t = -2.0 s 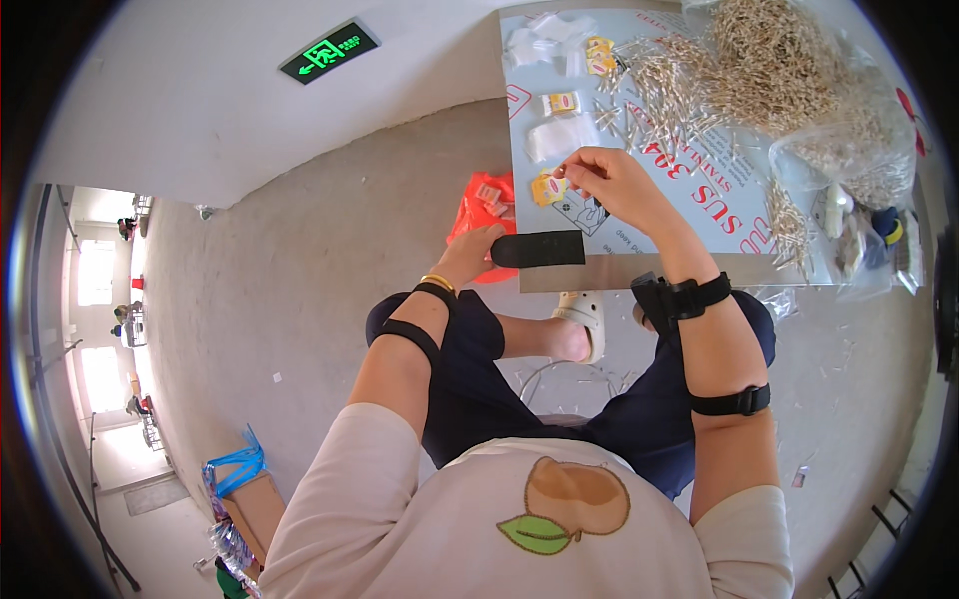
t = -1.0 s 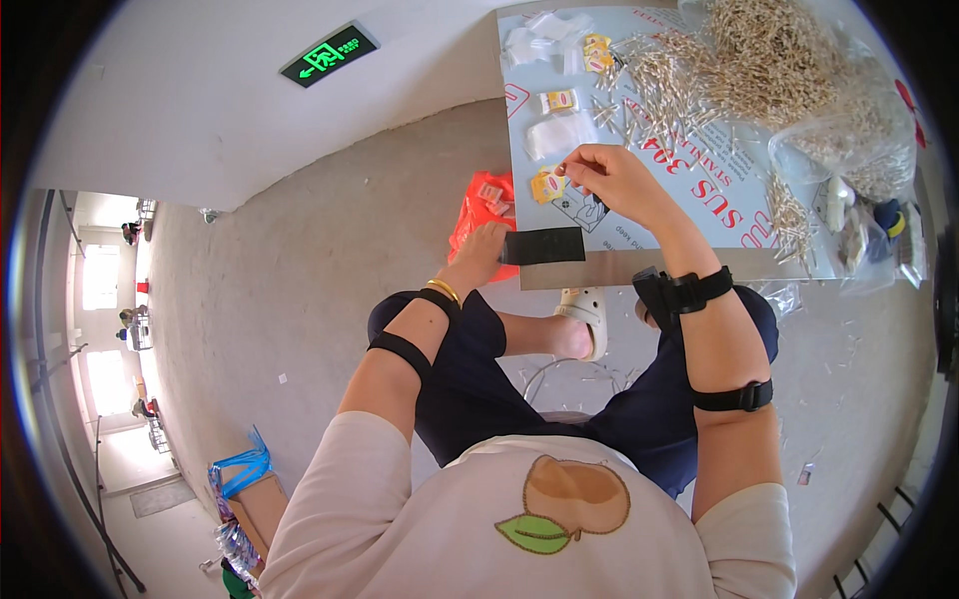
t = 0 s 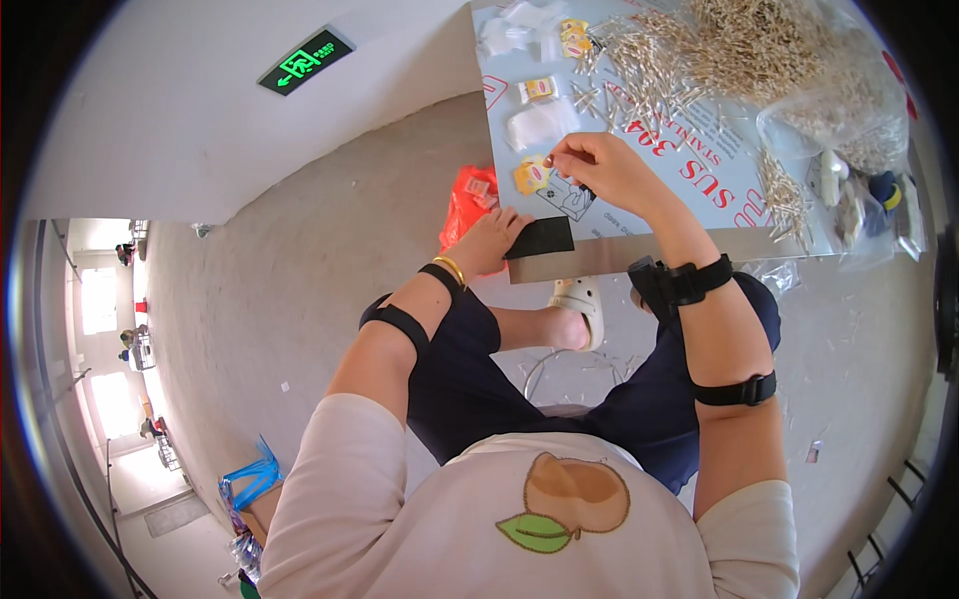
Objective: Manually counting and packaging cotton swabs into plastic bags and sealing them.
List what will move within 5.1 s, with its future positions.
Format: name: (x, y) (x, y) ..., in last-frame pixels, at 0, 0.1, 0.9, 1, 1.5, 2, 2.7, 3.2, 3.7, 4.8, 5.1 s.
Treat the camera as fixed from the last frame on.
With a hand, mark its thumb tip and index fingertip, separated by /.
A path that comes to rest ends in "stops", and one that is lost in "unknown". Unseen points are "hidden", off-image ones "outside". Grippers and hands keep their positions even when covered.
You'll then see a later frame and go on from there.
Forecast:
bunch of cotton swabs: hidden hidden hidden hidden hidden hidden hidden (656, 90) (640, 108) (646, 162) (631, 152)
left hand: (503, 255)/(526, 219) (504, 257)/(523, 215) (491, 246)/(480, 220) (481, 232)/(478, 228) (496, 224)/(491, 228) (503, 244)/(497, 243) (574, 212)/(573, 188) (607, 202)/(610, 180) stops
right hand: (556, 161)/(557, 167) (555, 160)/(557, 168) (534, 266)/(514, 236) (534, 270)/(515, 237) unknown

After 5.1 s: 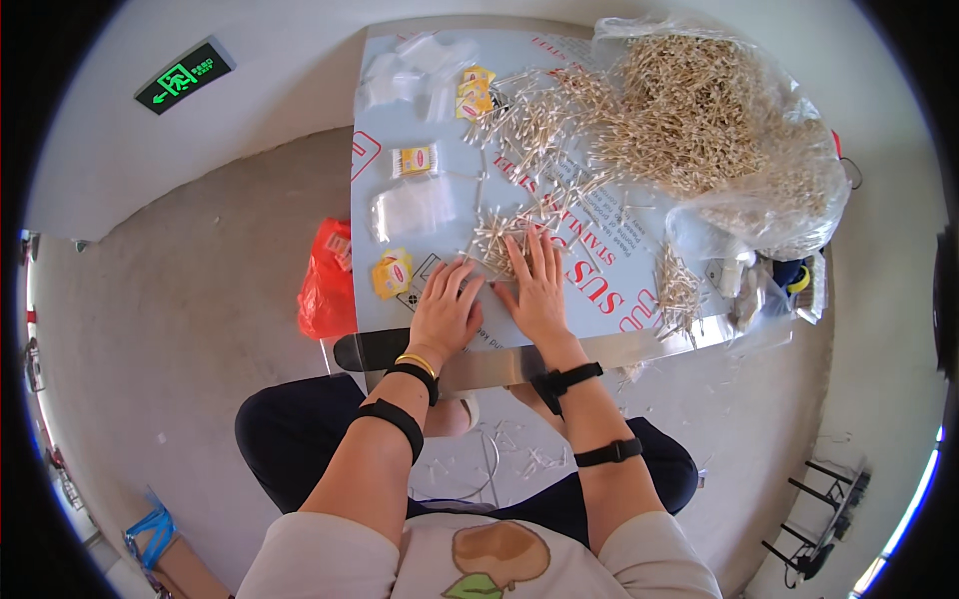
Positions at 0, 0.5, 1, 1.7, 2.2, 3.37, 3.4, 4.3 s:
single cotton swab: hidden hidden hidden hidden hidden (571, 229) (572, 230) (576, 253)
right hand: (503, 282)/(514, 234) (530, 302)/(531, 271) (543, 271)/(540, 259) (555, 256)/(554, 249) (539, 218)/(537, 215) (576, 232)/(575, 230) (575, 232)/(574, 230) (576, 259)/(577, 257)

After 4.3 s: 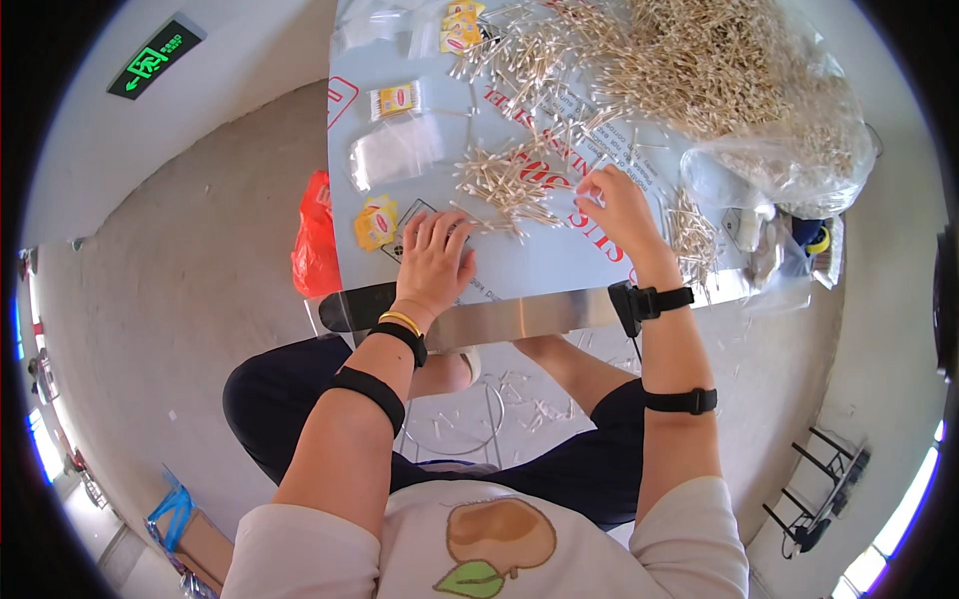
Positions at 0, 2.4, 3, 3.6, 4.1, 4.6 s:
single cotton swab: (584, 196) (661, 233) hidden hidden hidden hidden
single cotton swab: hidden hidden (625, 237) (669, 220) hidden hidden
left hand: (469, 252)/(469, 227) (470, 254)/(481, 219) (470, 255)/(481, 219) (466, 253)/(478, 213) (471, 251)/(474, 216) (472, 258)/(490, 231)
right hand: (585, 203)/(586, 200) (637, 244)/(644, 234) (610, 239)/(618, 234) (660, 232)/(672, 218) (522, 254)/(522, 248) (532, 209)/(526, 200)

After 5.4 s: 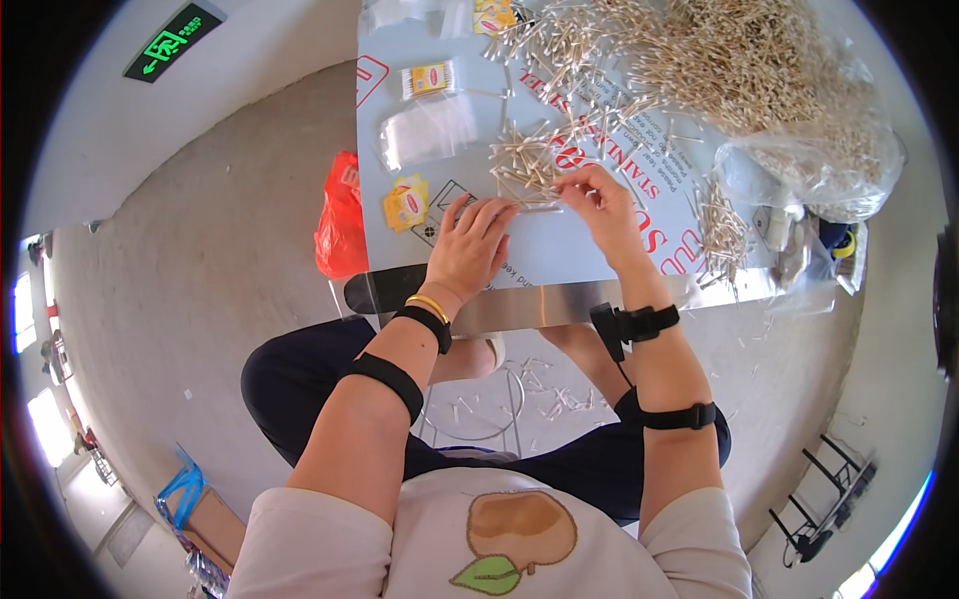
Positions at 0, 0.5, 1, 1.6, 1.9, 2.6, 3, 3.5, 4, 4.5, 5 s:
bunch of cotton swabs: (532, 162) (532, 162) (527, 162) (530, 172) (530, 172) (524, 170) (531, 177) (531, 177) (531, 177) (520, 178) (529, 190)
single cotton swab: (566, 186) (667, 202) hidden hidden hidden hidden hidden hidden hidden hidden hidden
single cotton swab: hidden hidden hidden hidden hidden hidden hidden (544, 110) (631, 202) hidden hidden
right hand: (563, 194)/(559, 185) (661, 205)/(664, 191) (523, 182)/(522, 173) (531, 159)/(535, 155) (565, 281)/(568, 283) (546, 213)/(541, 186) (536, 138)/(536, 127) (541, 111)/(537, 115) (620, 206)/(631, 193) (554, 192)/(552, 164) (581, 218)/(588, 191)

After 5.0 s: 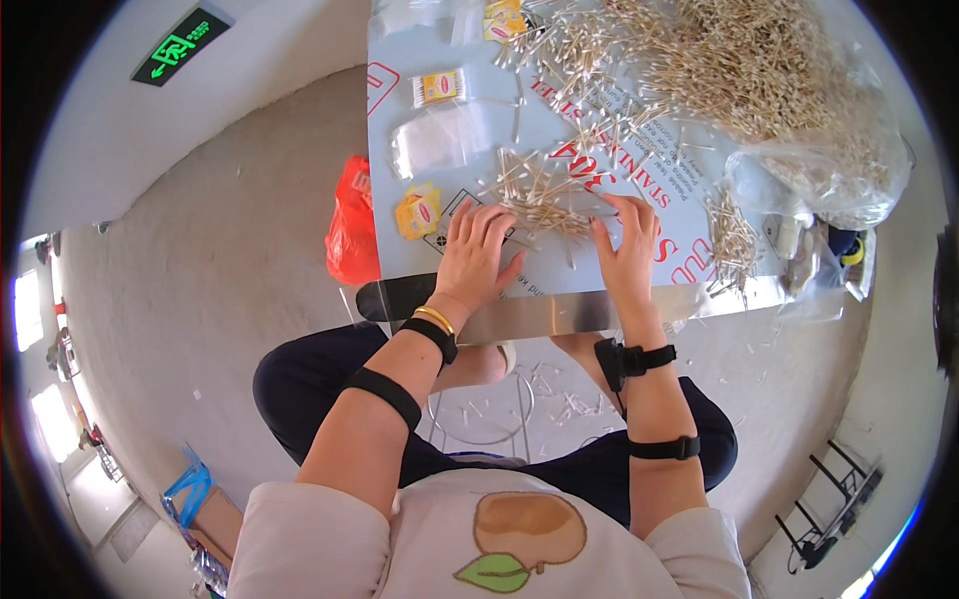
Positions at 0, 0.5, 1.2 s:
bunch of cotton swabs: (541, 199) (544, 198) (556, 216)
left hand: (516, 252)/(513, 217) (531, 250)/(514, 189) (530, 219)/(552, 197)
right hand: (592, 227)/(600, 199) (555, 248)/(581, 210) (575, 236)/(577, 212)

